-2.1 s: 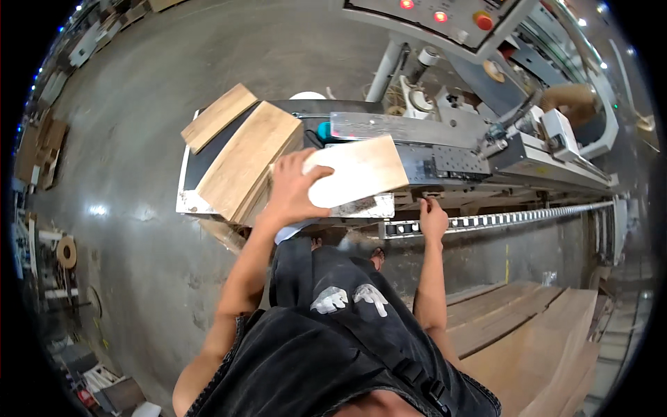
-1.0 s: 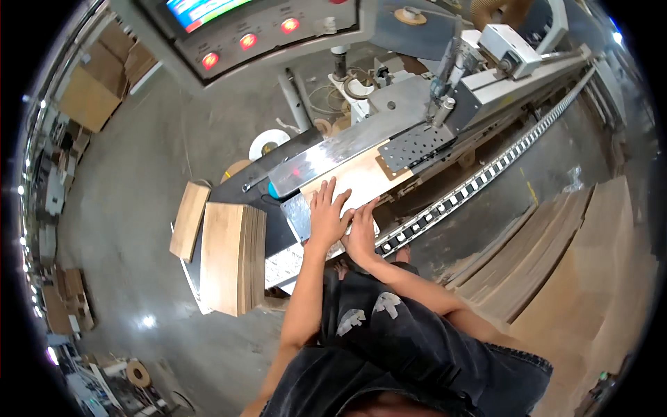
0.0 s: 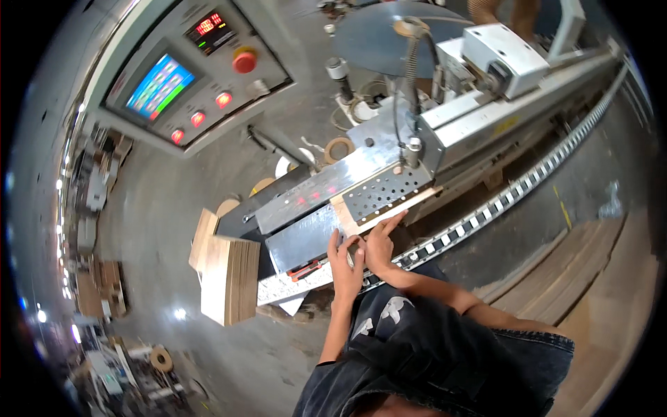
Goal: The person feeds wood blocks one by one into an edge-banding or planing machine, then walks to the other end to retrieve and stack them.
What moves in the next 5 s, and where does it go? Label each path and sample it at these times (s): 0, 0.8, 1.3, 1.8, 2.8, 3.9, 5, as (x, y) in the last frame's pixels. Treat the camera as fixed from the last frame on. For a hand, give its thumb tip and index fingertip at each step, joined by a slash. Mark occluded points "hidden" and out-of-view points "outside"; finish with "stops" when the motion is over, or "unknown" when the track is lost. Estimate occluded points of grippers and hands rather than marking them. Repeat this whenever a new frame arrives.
light wood board: (386, 208) (434, 184) hidden hidden hidden hidden hidden
light wood board: (215, 279) (215, 279) (215, 279) (218, 275) (280, 260) (340, 222) (401, 205)
left hand: (358, 251)/(352, 237) (297, 278)/(286, 270) (225, 305)/(215, 301) (221, 294)/(207, 283) (288, 287)/(275, 261) (313, 271)/(304, 253) (347, 286)/(332, 272)
right hand: (362, 235)/(389, 215) (416, 196)/(451, 182) (281, 342)/(282, 339) (249, 401)/(262, 381) (315, 280)/(327, 261) (326, 251)/(371, 230) (387, 214)/(427, 188)

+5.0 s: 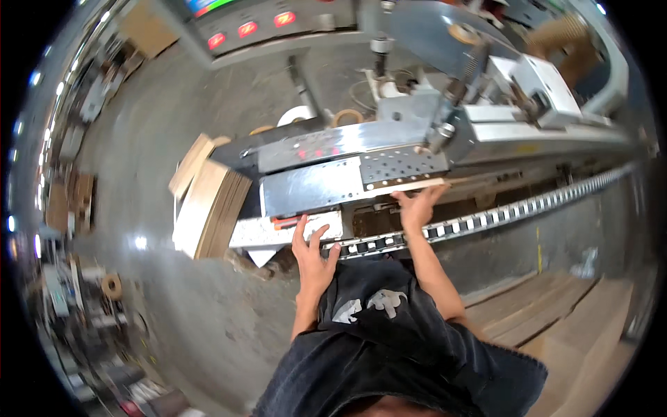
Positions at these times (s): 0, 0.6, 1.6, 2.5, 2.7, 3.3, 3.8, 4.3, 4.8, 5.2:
light wood board: (198, 206) (198, 206) (208, 194) (323, 181) (319, 183) (324, 184) (361, 179) (390, 182) (410, 183) (406, 187)
left hand: (337, 245)/(328, 225) (261, 221)/(246, 205) (218, 227)/(201, 202) (322, 207)/(321, 183) (314, 209)/(311, 185) (290, 214)/(285, 197) (328, 207)/(324, 189) (353, 201)/(340, 177) (391, 190)/(361, 170) (389, 209)/(364, 189)
right hand: (393, 190)/(438, 180) (391, 201)/(413, 189) (369, 211)/(384, 203) (128, 303)/(131, 289) (149, 280)/(156, 268) (314, 219)/(349, 203) (352, 210)/(385, 198) (379, 204)/(413, 189) (420, 201)/(442, 188) (415, 204)/(429, 189)

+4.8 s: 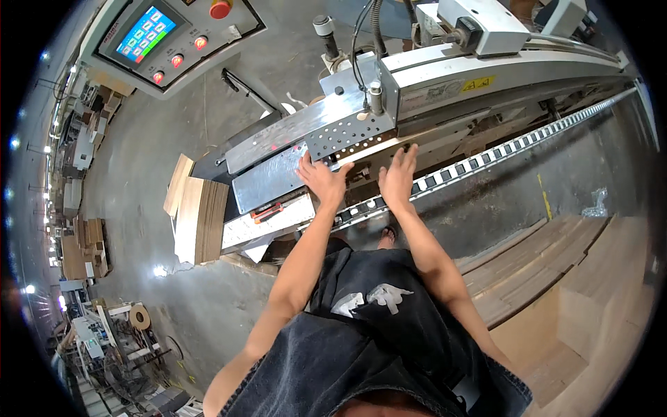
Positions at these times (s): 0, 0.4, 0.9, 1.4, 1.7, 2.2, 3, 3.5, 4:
light wood board: (188, 219) (188, 219) (188, 219) (194, 214) (190, 219) (247, 201) (284, 174) (307, 164) (344, 154)
left hand: (350, 165)/(316, 154) (351, 184)/(321, 170) (234, 240)/(213, 239) (213, 234)/(190, 220) (206, 238)/(188, 222) (261, 226)/(248, 197) (276, 205)/(261, 188) (292, 199)/(279, 182) (324, 184)/(306, 164)
right hand: (382, 167)/(402, 148) (377, 172)/(387, 154) (384, 163)/(391, 150) (383, 179)/(393, 169) (315, 211)/(324, 200) (286, 237)/(293, 222) (290, 204)/(304, 187) (306, 202)/(316, 191) (336, 187)/(362, 162)

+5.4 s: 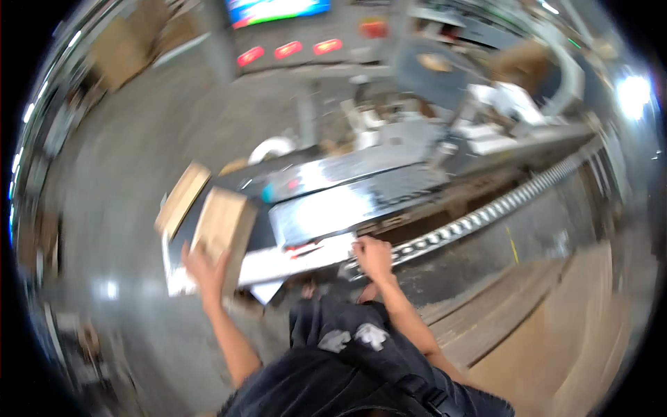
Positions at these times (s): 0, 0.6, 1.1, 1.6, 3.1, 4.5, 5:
light wood board: (216, 231) (214, 239) (283, 235) (334, 210) (373, 202) hidden hidden
left hand: (227, 254)/(201, 241) (231, 268)/(206, 242) (289, 264)/(278, 231) (336, 237)/(333, 212) (340, 236)/(334, 214) (338, 242)/(327, 226) (234, 263)/(210, 251)
right hand: (356, 243)/(361, 242) (359, 237)/(367, 239) (362, 239)/(368, 241) (363, 242)/(369, 241) (375, 231)/(376, 222) (417, 223)/(417, 223) (408, 229)/(411, 226)

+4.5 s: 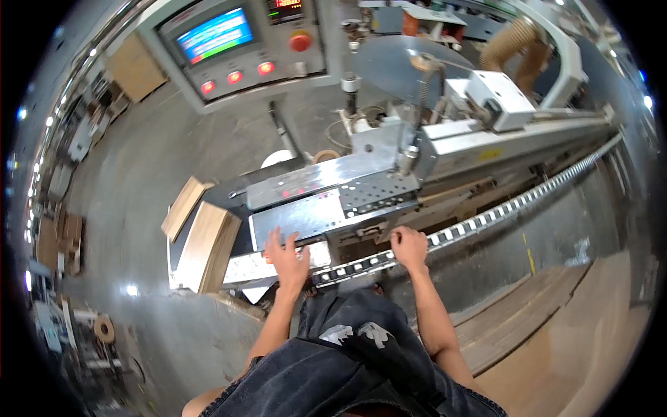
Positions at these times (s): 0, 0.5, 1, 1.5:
light wood board: (199, 246) (202, 242) (202, 247) (243, 247)
left hand: (307, 249)/(296, 234) (218, 264)/(198, 252) (217, 269)/(198, 249) (251, 273)/(241, 245)

